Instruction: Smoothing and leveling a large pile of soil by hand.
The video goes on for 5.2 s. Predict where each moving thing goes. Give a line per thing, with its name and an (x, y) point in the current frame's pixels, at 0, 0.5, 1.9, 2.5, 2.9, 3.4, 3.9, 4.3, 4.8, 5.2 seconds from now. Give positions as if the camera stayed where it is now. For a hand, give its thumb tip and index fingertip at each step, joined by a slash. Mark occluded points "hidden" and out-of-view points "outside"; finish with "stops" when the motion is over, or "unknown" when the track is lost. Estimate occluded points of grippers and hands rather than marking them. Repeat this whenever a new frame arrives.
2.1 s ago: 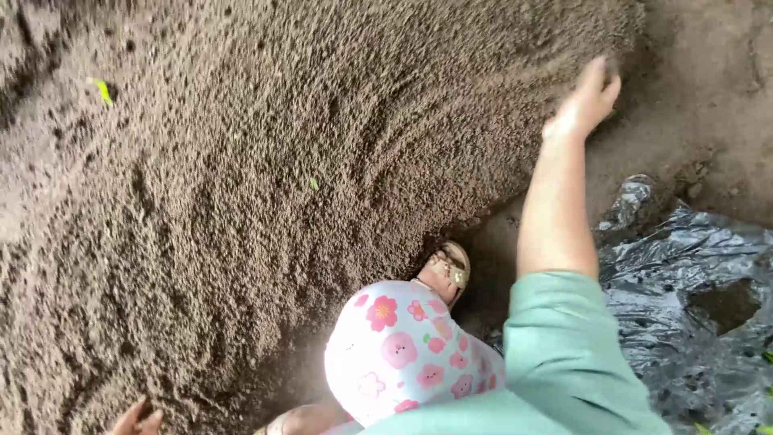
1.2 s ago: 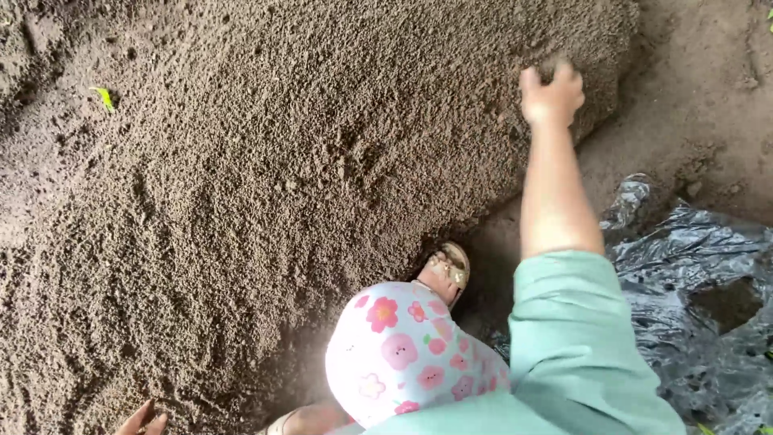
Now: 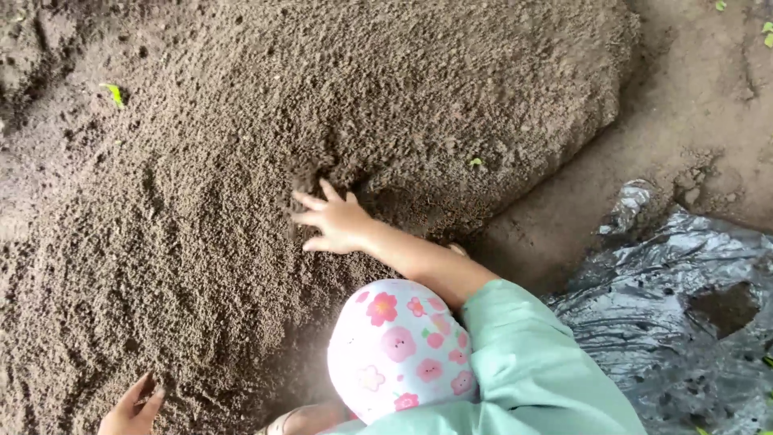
right hand: (305, 230)/(296, 212) (422, 123)/(426, 114) (243, 194)/(255, 202) (243, 134)/(249, 146) (299, 117)/(295, 120) (352, 155)/(345, 142) (440, 98)/(401, 86) (299, 211)/(309, 208) (316, 232)/(304, 235) (289, 240)/(297, 238)

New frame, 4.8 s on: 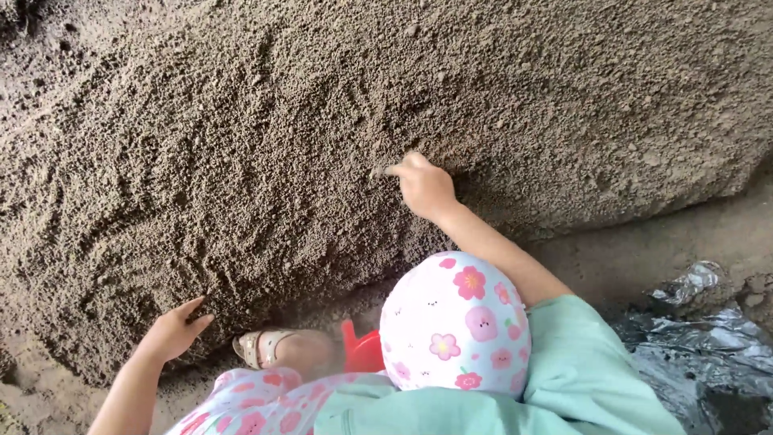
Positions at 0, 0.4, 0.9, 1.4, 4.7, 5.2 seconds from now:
brown soil clump: (377, 174) (384, 168) (433, 138) (461, 128) hidden hidden
right hand: (403, 174)/(387, 170) (375, 169)/(380, 171) (428, 138)/(425, 143) (473, 126)/(460, 126) (562, 139)/(574, 141) (568, 104)/(527, 82)

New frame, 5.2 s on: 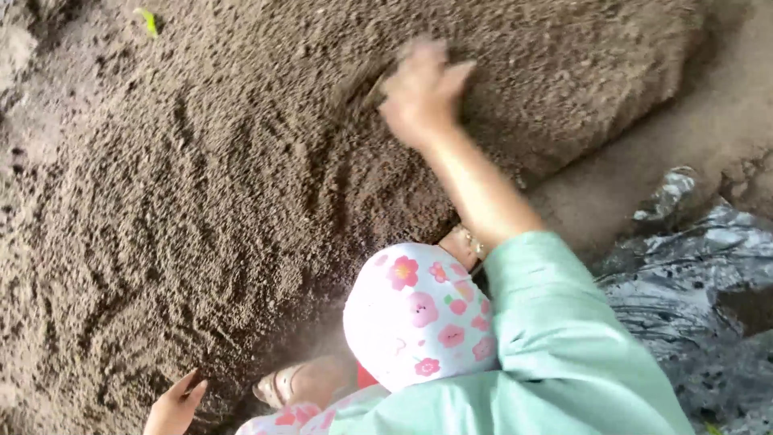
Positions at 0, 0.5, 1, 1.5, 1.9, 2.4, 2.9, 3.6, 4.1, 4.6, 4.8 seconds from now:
left hand: (204, 381)/(193, 373) (208, 377)/(197, 364) (215, 373)/(205, 361) (214, 364)/(205, 352) (210, 374)/(200, 364) (215, 359)/(206, 348) (214, 363)/(204, 353) (216, 362)/(207, 351) (218, 365)/(211, 355) (219, 352)/(211, 342) (220, 349)/(213, 337)
right hand: (472, 67)/(422, 62) (301, 111)/(317, 80) (373, 36)/(371, 17) (287, 213)/(265, 200) (347, 12)/outside (271, 134)/(267, 135) (340, 56)/(347, 44) (310, 100)/(309, 108) (309, 167)/(310, 154) (321, 87)/(332, 91) (329, 76)/(342, 79)

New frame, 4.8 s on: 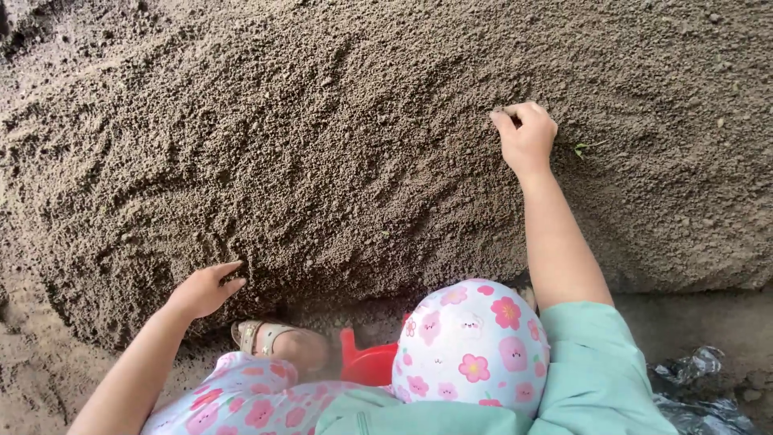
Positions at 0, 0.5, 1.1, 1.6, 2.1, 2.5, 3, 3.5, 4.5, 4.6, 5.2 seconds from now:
left hand: (244, 283)/(239, 267) (237, 291)/(231, 275) (235, 291)/(227, 272) (224, 283)/(217, 263) (219, 268)/(209, 254) (238, 234)/(229, 218) (233, 193)/(226, 180) (279, 207)/(272, 184) (265, 214)/(255, 195) (267, 214)/(261, 193) (268, 214)/(260, 191)
right hand: (492, 109)/(499, 117) (550, 98)/(544, 102) (405, 179)/(410, 153) (629, 94)/(650, 73) (669, 138)/(698, 126) (596, 98)/(598, 89) (747, 151)/(772, 156) outside (682, 172)/(680, 188) (639, 172)/(648, 183) (680, 140)/(678, 148)

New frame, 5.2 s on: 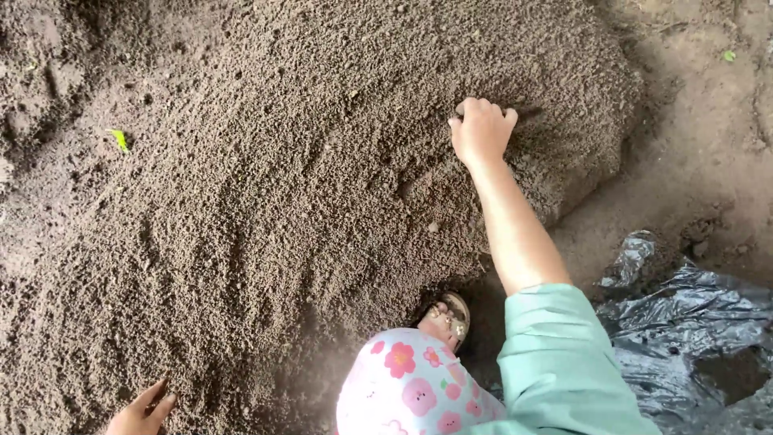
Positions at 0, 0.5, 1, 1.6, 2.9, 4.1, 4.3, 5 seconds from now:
right hand: (451, 114)/(457, 119) (631, 28)/(593, 32) (371, 173)/(361, 165) (424, 126)/(426, 120) (437, 237)/(431, 220) (510, 182)/(507, 201) (623, 151)/(606, 136) (442, 178)/(445, 150)

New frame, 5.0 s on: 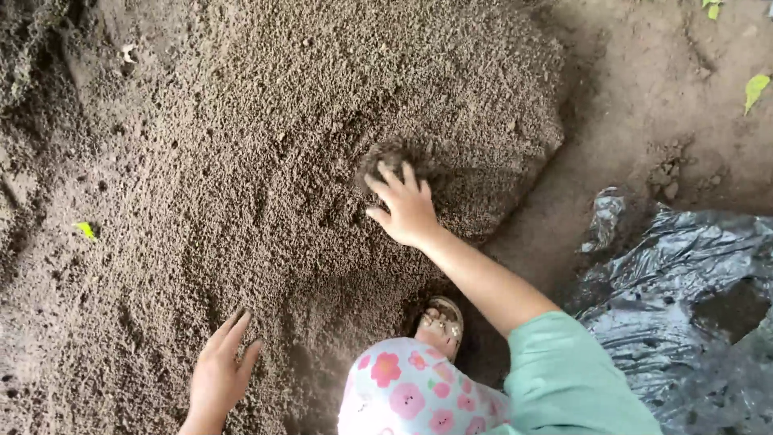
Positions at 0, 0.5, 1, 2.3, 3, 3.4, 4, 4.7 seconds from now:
small green leaf: hidden hidden (419, 80) (419, 80) (419, 80) (419, 80) (419, 80) (406, 133)
left hand: (259, 345)/(246, 314) (306, 302)/(294, 266) (403, 223)/(430, 201) (315, 225)/(306, 200) (346, 244)/(328, 220) (332, 242)/(307, 217) (291, 302)/(286, 290) (298, 310)/(302, 301)
right hand: (376, 198)/(373, 170) (449, 96)/(472, 57) (570, 97)/(584, 104) (372, 161)/(348, 179) (287, 194)/(284, 191) (435, 82)/(427, 53) (429, 89)/(425, 72) (406, 142)/(403, 126)

